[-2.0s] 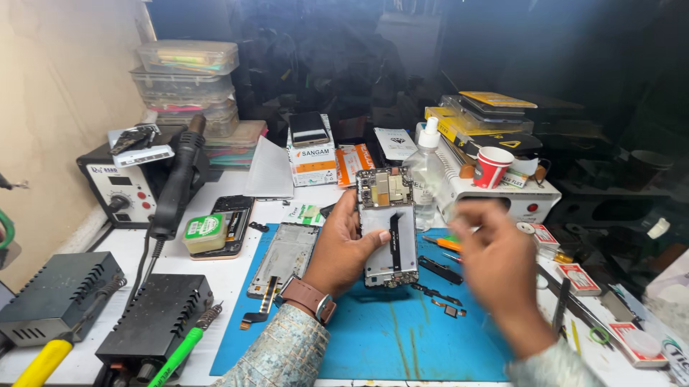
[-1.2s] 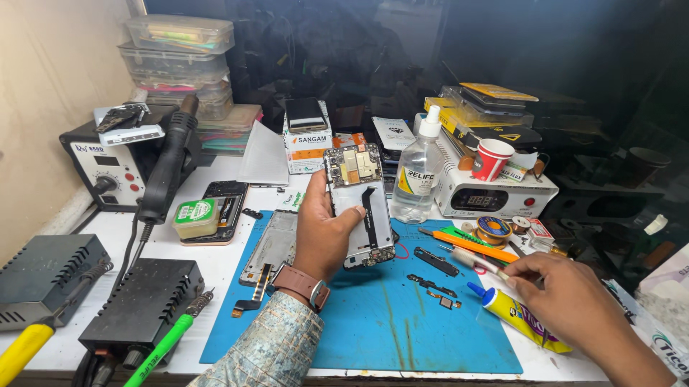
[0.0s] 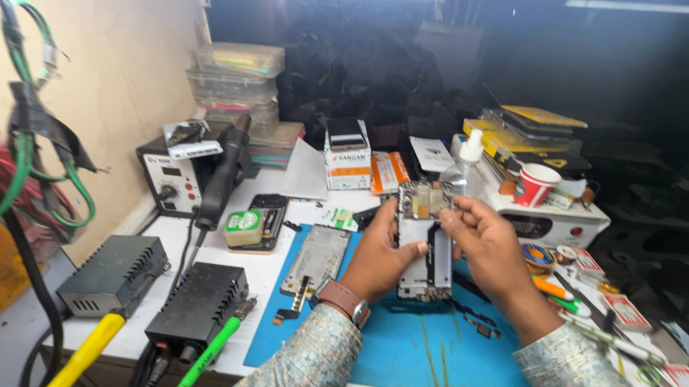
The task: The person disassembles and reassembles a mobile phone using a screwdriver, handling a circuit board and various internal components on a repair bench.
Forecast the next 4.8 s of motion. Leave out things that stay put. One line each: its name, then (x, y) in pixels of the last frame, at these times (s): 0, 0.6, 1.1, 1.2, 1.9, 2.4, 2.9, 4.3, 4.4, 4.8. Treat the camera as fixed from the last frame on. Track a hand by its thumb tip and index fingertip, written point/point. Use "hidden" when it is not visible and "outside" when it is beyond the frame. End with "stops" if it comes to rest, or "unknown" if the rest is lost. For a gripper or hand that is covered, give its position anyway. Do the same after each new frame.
phone chassis with circuit board: (425, 241) (423, 242) (426, 245) (425, 247) (428, 250) (427, 250) (434, 250) (439, 242) stops
left hand: (425, 247)/(419, 199) (425, 247)/(414, 202) (418, 240)/(414, 209) (414, 233)/(414, 210) (416, 237)/(418, 218) (417, 237)/(417, 218) (414, 228)/(410, 204) (344, 154)/(353, 113) (345, 154)/(354, 114) (350, 155)/(358, 110)
right hand: (446, 218)/(441, 202) (445, 238)/(439, 219) (445, 237)/(440, 228) (444, 238)/(439, 232) (440, 240)/(433, 225) (444, 237)/(436, 233) (444, 238)/(439, 226) (445, 234)/(446, 223) stops

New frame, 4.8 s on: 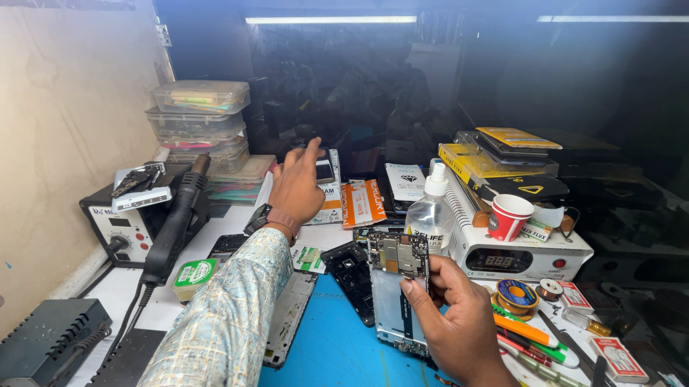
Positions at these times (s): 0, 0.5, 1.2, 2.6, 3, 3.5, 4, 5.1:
phone chassis with circuit board: (401, 292) (403, 293) (391, 301) (389, 306) (387, 305) (387, 305) (389, 305) (392, 309)
left hand: (310, 190)/(317, 142) (382, 218)/(384, 202) (391, 277)/(384, 232) (391, 282)/(384, 237) (389, 281)/(382, 236) (389, 283)/(382, 237) (392, 284)/(384, 239) (394, 292)/(392, 243)
right hand: (407, 282)/(409, 266) (415, 276)/(413, 254) (407, 284)/(406, 252) (407, 286)/(407, 250) (404, 292)/(403, 251) (403, 297)/(399, 253) (408, 288)/(403, 255) (412, 292)/(405, 269)

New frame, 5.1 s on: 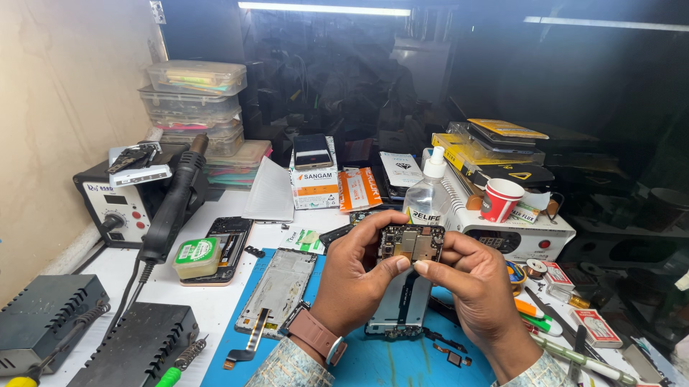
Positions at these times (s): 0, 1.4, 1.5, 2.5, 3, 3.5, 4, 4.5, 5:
left hand: (408, 264)/(406, 218) (412, 267)/(409, 223) (411, 266)/(410, 222) (395, 250)/(386, 207) (402, 253)/(392, 209) (403, 254)/(393, 210) (401, 252)/(391, 209) (404, 254)/(394, 210) (398, 254)/(394, 207)
right hand: (423, 266)/(415, 245) (428, 270)/(428, 254) (425, 268)/(427, 255) (413, 281)/(403, 239) (411, 270)/(407, 241) (421, 265)/(413, 245) (416, 267)/(409, 241) (421, 262)/(411, 243) (424, 255)/(415, 231)

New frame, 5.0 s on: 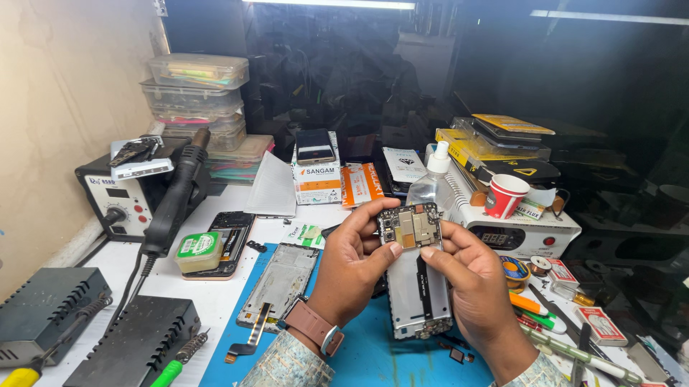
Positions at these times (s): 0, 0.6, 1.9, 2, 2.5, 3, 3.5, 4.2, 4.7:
phone chassis with circuit board: (416, 271) (420, 274) (414, 281) (412, 278) (414, 278) (413, 279) (413, 281) (364, 343) (390, 385)
left hand: (402, 249)/(397, 203) (403, 255)/(402, 207) (397, 244)/(395, 209) (394, 238)/(392, 207) (398, 242)/(396, 209) (399, 242)/(397, 208) (398, 244)/(398, 211) (324, 298)/(311, 262) (345, 364)/(331, 329)
right hand: (428, 251)/(419, 227) (432, 249)/(422, 232) (426, 250)/(412, 228) (431, 247)/(411, 228) (426, 256)/(415, 231) (428, 255)/(415, 233) (429, 248)/(414, 232) (430, 251)/(425, 223) (451, 282)/(443, 255)

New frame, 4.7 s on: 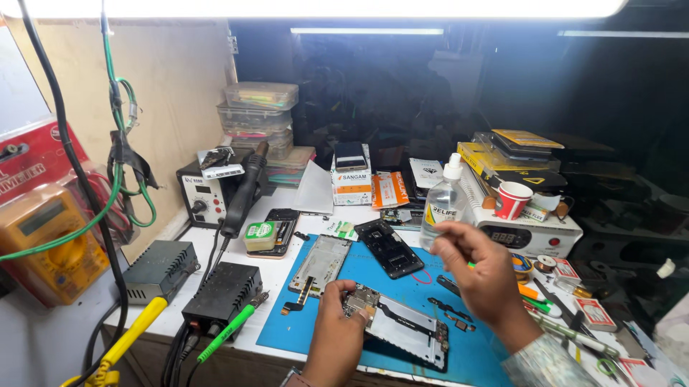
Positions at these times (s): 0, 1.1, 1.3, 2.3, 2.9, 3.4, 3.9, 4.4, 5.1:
phone chassis with circuit board: (398, 327) (390, 323) (386, 322) (390, 319) (384, 323) stops
thin black plastic phone strip: (450, 310) (450, 310) (450, 310) (450, 310) (450, 310) (436, 293) (407, 350) outside hidden
left hand: (363, 310)/(353, 285) (340, 338)/(332, 323) (341, 357)/(331, 338) (355, 338)/(358, 289) (352, 339)/(355, 289) (351, 337)/(355, 287) (381, 353)/(381, 330) (371, 381)/(374, 378) (332, 294)/(331, 288)
right hand: (443, 243)/(438, 225) (424, 351)/(418, 329) (424, 349)/(418, 329) (488, 314)/(482, 291) (453, 289)/(451, 278) (451, 291)/(445, 283) (427, 367)/(433, 354) outside (370, 345)/(373, 300)

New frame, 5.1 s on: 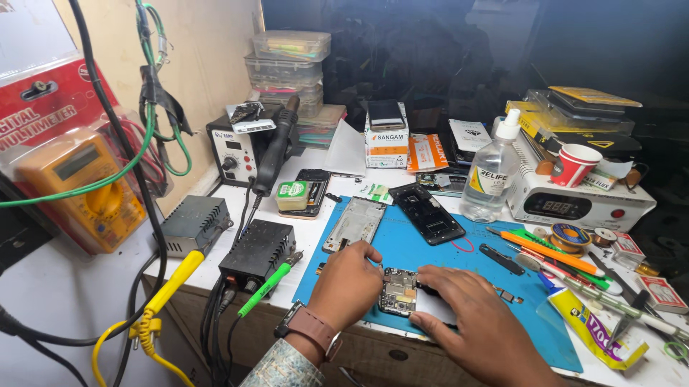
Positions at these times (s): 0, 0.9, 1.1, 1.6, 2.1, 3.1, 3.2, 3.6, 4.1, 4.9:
left hand: (377, 266)/(375, 260) (381, 280)/(381, 264) (378, 284)/(379, 264) (371, 294)/(376, 280) (386, 277)/(376, 265) (386, 292)/(379, 286) (382, 284)/(375, 280) (381, 282)/(379, 280) (378, 303)/(381, 297) (386, 304)/(383, 287)
right hand: (417, 320)/(421, 275) (421, 311)/(424, 281) (423, 311)/(424, 282) (418, 317)/(422, 273) (420, 309)/(428, 270) (415, 334)/(428, 296) (417, 332)/(428, 296) (421, 328)/(429, 295) (421, 325)/(427, 293) (424, 323)/(430, 296)

